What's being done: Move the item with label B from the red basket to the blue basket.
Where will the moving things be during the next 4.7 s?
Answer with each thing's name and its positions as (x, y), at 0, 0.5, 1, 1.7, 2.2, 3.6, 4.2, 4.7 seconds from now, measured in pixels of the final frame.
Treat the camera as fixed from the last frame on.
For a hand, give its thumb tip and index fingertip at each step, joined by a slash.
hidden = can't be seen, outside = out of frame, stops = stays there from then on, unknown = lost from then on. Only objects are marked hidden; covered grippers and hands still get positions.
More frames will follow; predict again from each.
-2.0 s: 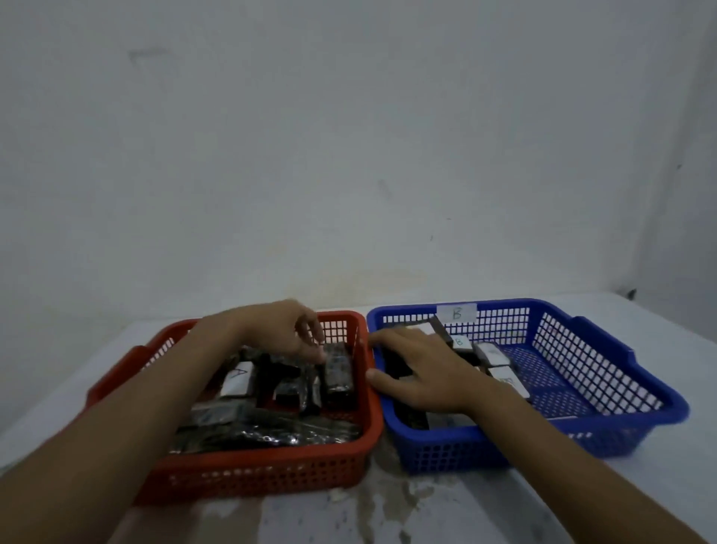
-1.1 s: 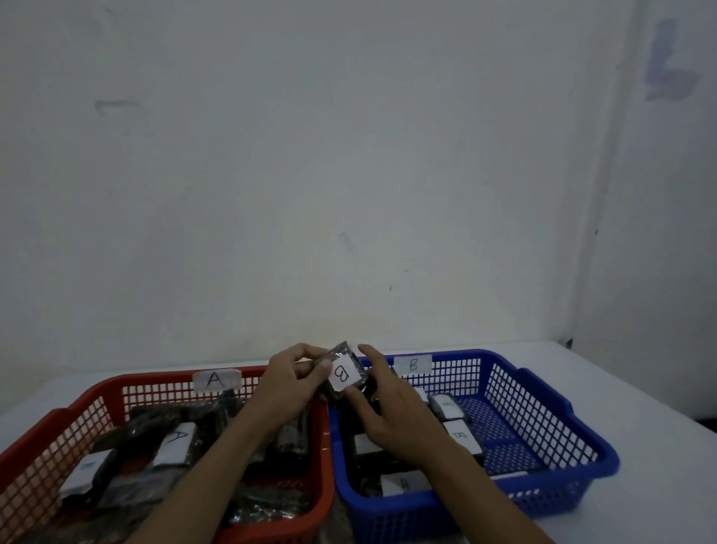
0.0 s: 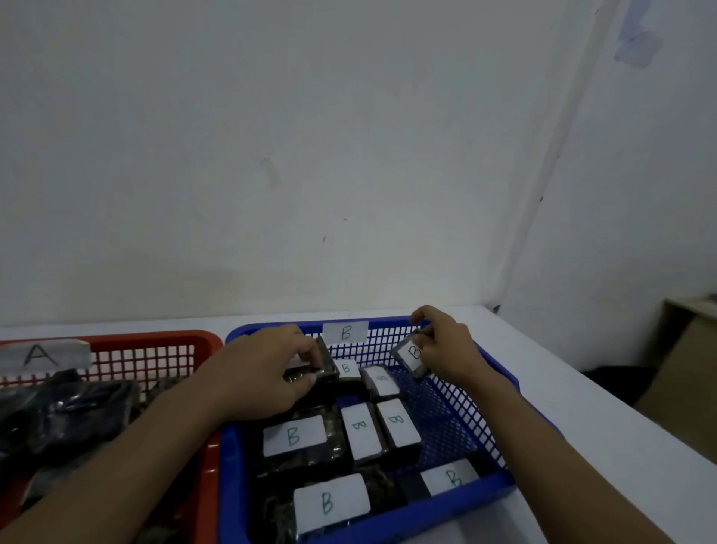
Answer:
small square black packet labeled B: (411, 354) (407, 373) (409, 375) (407, 372) hidden (411, 373) stops
rectangular black packet labeled B: (87, 413) (87, 413) (87, 413) (87, 413) hidden (9, 352) (38, 374) (206, 328)
left hand: (321, 373)/(325, 364) (321, 371)/(323, 364) (318, 373)/(320, 369) (317, 367)/(316, 370) (184, 339)/(190, 346) outside outside/(34, 384) (169, 292)/(198, 317)
right hand: (421, 335)/(413, 328) (421, 360)/(425, 367) (429, 383)/(409, 368) (425, 374)/(406, 368) (298, 328)/(258, 342) (178, 377)/(154, 398) (132, 390)/(142, 355) (204, 347)/(218, 284)

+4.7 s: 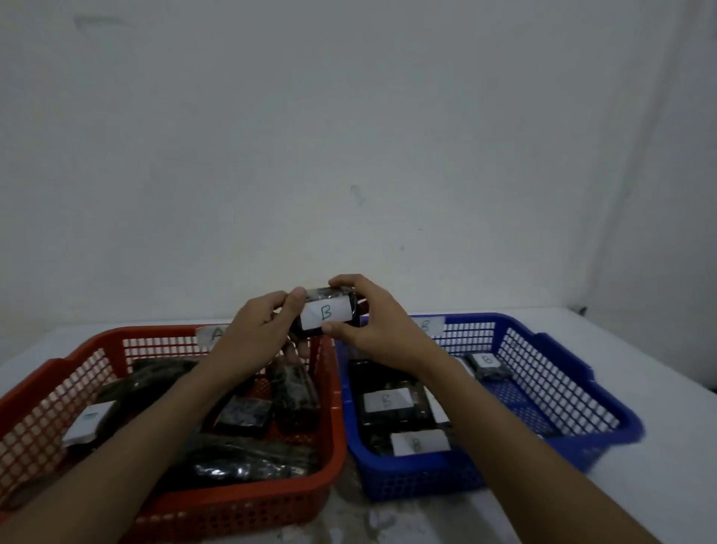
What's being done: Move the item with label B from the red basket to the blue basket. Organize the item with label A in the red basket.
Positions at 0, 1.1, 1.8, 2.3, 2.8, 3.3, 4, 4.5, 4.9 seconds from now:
rectangular black packet labeled B: (328, 311) (506, 399) stops
small narrow black packet labeled B: (90, 424) hidden hidden hidden (95, 407) (174, 363) (317, 322) (453, 324) (443, 359)
left hand: (305, 288)/(318, 306) (433, 396)/(410, 385) (215, 360)/(227, 358) (102, 391)/(103, 380) (106, 424)/(122, 381) (212, 375)/(191, 332) (300, 279)/(306, 313) (359, 363)/(363, 369) (359, 358)/(364, 363)
right hand: (324, 326)/(330, 283) (513, 415)/(486, 373) (335, 358)/(294, 361) (265, 412)/(259, 402) (268, 406)/(263, 400) (243, 420)/(248, 373) (306, 335)/(317, 306) (444, 340)/(458, 316) (442, 376)/(443, 354)

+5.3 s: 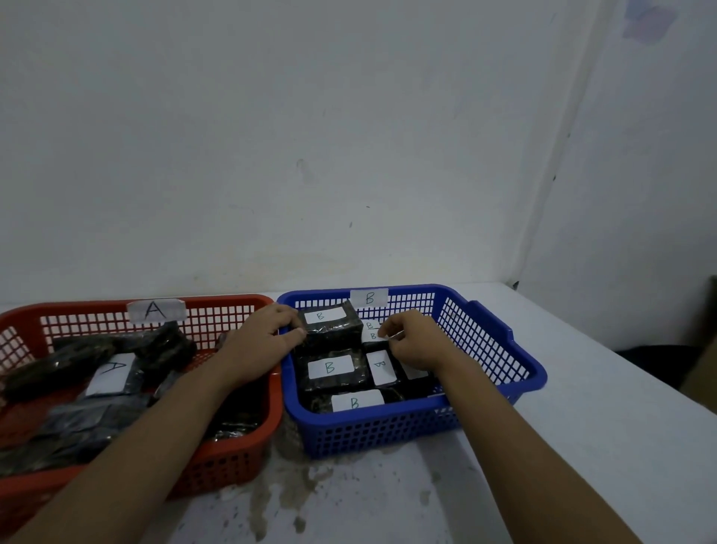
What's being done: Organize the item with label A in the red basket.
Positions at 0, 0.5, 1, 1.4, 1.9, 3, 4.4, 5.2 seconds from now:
long black packet with white A label: (233, 427) (233, 427) (233, 427) (233, 427) (233, 427) (233, 427) (185, 383) (218, 325)
thick black packet labeled A: (226, 358) (226, 358) (226, 358) (226, 358) (227, 371) (217, 333) hidden (249, 382)
left hand: (303, 328)/(307, 335) (303, 329)/(307, 336) (281, 335)/(297, 326) (100, 364)/(149, 353) (131, 381)/(148, 372) (136, 381)/(141, 371) (117, 377)/(105, 374) (92, 346)/(91, 323)
right hand: (397, 344)/(380, 338) (397, 341)/(371, 339) (356, 302)/(327, 306) (221, 334)/(212, 341) (208, 401)/(210, 359) (224, 289)/(223, 289) (146, 406)/(146, 380) (196, 296)/(173, 307)

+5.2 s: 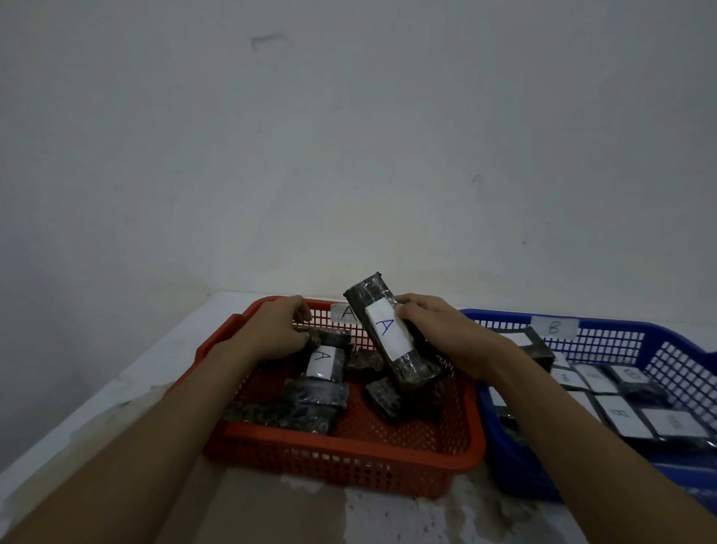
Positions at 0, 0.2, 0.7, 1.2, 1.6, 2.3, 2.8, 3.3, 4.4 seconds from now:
long black packet with white A label: (390, 331) (376, 337) (379, 313) (376, 317) (369, 312) (364, 316) (347, 338) (322, 337) (325, 338)
medium black packet labeled A: hidden (300, 343) (322, 362) (351, 426) stops
flat black packet with white label: (328, 338) (328, 338) (328, 338) (329, 335) (323, 338) (320, 354) (312, 357) stops
short chunky black packet labeled A: (365, 362) (365, 362) (365, 362) (365, 362) (365, 362) (365, 362) hidden hidden (349, 331)
left hand: (309, 335)/(310, 316) (302, 359)/(304, 329) (340, 373)/(345, 356) (325, 349)/(330, 328) (331, 354)/(324, 332) (352, 332)/(346, 370) (329, 331)/(323, 295) (303, 325)/(310, 313) (312, 295)/(315, 314)
right hand: (398, 306)/(378, 313) (380, 308)/(366, 322) (385, 284)/(379, 300) (382, 293)/(388, 295) (374, 303)/(378, 289) (371, 305)/(375, 294) (367, 341)/(354, 320) (367, 356)/(357, 324) (347, 350)/(363, 312)

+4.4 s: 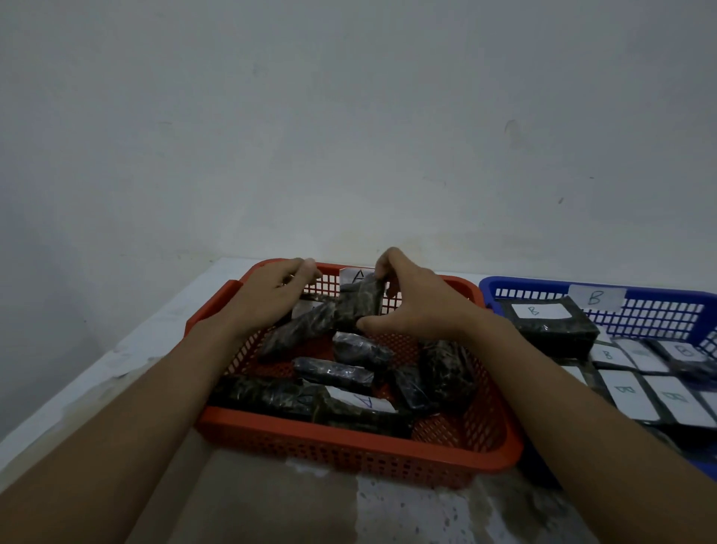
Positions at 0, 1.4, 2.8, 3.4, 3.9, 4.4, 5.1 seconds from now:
small shiny black packet labeled A: (362, 350) (362, 350) (362, 350) (378, 341) (432, 394) stops
thick black packet labeled A: (448, 372) (414, 326) (417, 338) hidden hidden hidden hidden
thin shiny black wrapped packet: (334, 372) (334, 372) (334, 372) (334, 372) (333, 376) (351, 371) (356, 378)
flat black packet with white label: (298, 331) (298, 331) (298, 331) (298, 331) (321, 348) (323, 304) (357, 331)
short chunky black packet labeled A: (360, 303) (272, 362) stops
left hand: (318, 261)/(321, 282) (321, 316)/(323, 313) (316, 335)/(331, 320) (326, 328)/(327, 317) (317, 359)/(323, 333) (317, 303)/(307, 282) (287, 395)/(292, 369)
right hand: (357, 323)/(376, 280) (384, 317)/(387, 279) (369, 324)/(368, 307) (373, 351)/(362, 332) (363, 384)/(360, 365) (371, 365)/(366, 354) (376, 339)/(383, 314)

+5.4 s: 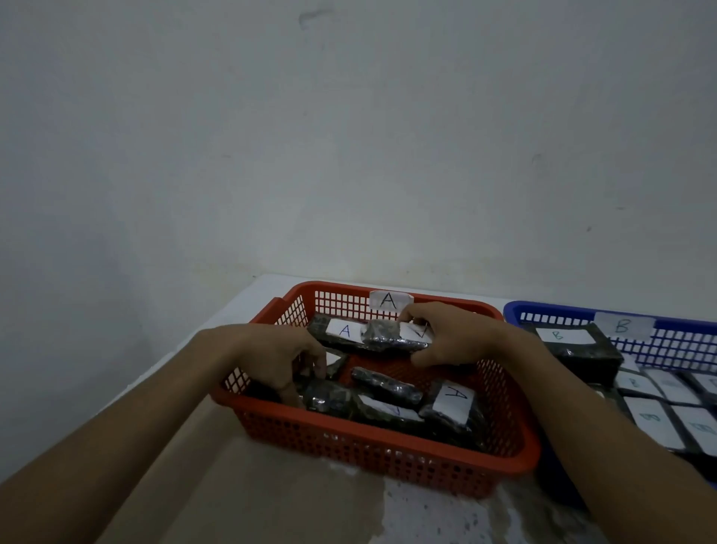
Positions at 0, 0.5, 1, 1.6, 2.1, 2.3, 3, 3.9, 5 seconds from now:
long black packet with cream A label: (305, 394) (335, 323) (395, 293) (360, 360) (361, 360) (358, 356) stops
flat black packet with white label: (398, 334) (420, 298) (451, 272) (406, 314) (426, 340) (426, 348) (411, 354) (427, 324) hidden
left hand: (304, 408)/(323, 379) (332, 298)/(331, 328) (335, 289)/(336, 324) (365, 375)/(382, 333) (344, 370)/(378, 318) (333, 365)/(370, 318) (340, 365)/(364, 326) (338, 362)/(362, 325) (340, 360)/(359, 316)
right hand: (408, 359)/(395, 326) (391, 318)/(401, 313) (419, 275)/(433, 281) (392, 348)/(403, 345) (428, 363)/(424, 328) (431, 376)/(421, 333) (416, 384)/(412, 352) (412, 312)/(414, 299) (395, 374)/(402, 370)

